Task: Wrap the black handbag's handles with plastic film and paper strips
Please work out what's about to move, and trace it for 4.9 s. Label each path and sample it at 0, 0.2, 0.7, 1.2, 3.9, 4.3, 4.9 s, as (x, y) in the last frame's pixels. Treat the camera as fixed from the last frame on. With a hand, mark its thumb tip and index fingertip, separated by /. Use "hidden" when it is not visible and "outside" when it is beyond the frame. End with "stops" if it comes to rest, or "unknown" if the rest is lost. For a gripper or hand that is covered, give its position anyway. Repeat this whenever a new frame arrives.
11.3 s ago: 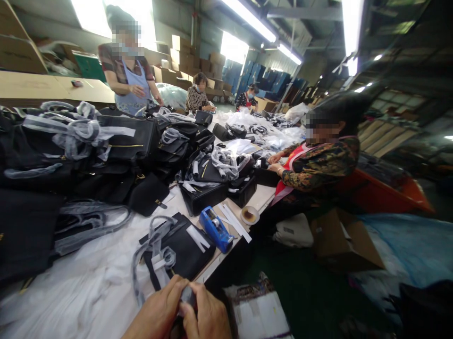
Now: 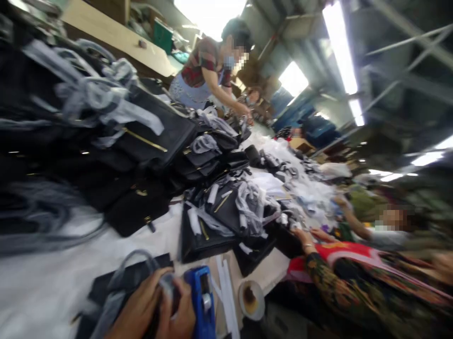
plastic-wrapped handbag strap: (168, 287) (164, 292) (161, 303) (155, 309) hidden (154, 301) (148, 306)
left hand: (164, 283)/(175, 272) (154, 295)/(167, 280) (152, 307)/(170, 287) (149, 304)/(164, 293) unknown

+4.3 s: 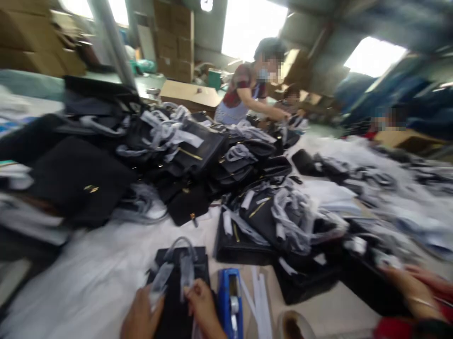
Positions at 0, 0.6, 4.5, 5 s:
left hand: (161, 296)/(161, 283) (147, 306)/(150, 291) unknown
right hand: (183, 288)/(190, 297) (183, 289)/(185, 296) (189, 279)/(188, 284) (183, 289)/(188, 293)

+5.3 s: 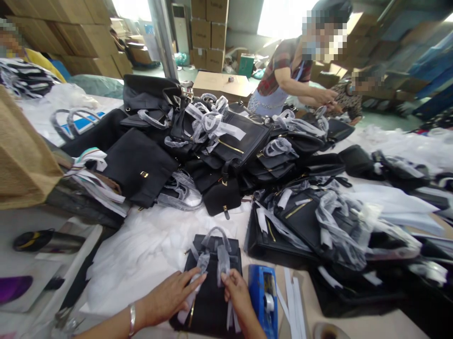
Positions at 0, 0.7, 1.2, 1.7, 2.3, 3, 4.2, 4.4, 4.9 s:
plastic-wrapped handbag strap: (224, 264) (225, 263) (224, 264) (224, 266) (222, 264) (222, 269) (223, 276) stops
white paper strip: (234, 315) (234, 315) (234, 315) (234, 315) (234, 315) (233, 291) (235, 296) (235, 295) (232, 294)
left hand: (181, 304)/(205, 276) (202, 279)/(196, 261) (201, 270)/(199, 265) (223, 274)/(224, 274) (224, 269)/(222, 280) (223, 274)/(220, 283) (224, 284)/(222, 290) stops
right hand: (223, 274)/(226, 280) (224, 275)/(227, 280) (226, 275)/(228, 280) (226, 277)/(226, 281) (240, 277)/(239, 280) (229, 311)/(235, 310) (243, 308)/(240, 303) (243, 307)/(240, 301) (240, 305)/(237, 306)

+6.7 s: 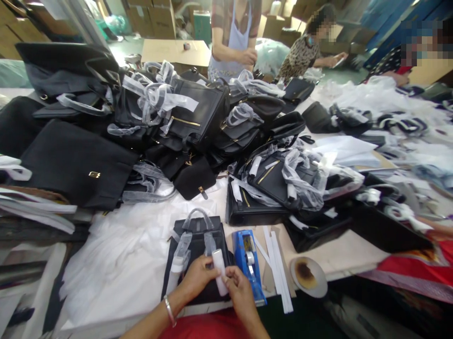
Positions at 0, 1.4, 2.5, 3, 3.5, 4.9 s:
right hand: (224, 277)/(224, 276) (267, 288)/(264, 288) (265, 319)/(268, 332) (231, 286)/(224, 290) (228, 274)/(222, 276) (225, 272)/(225, 270)

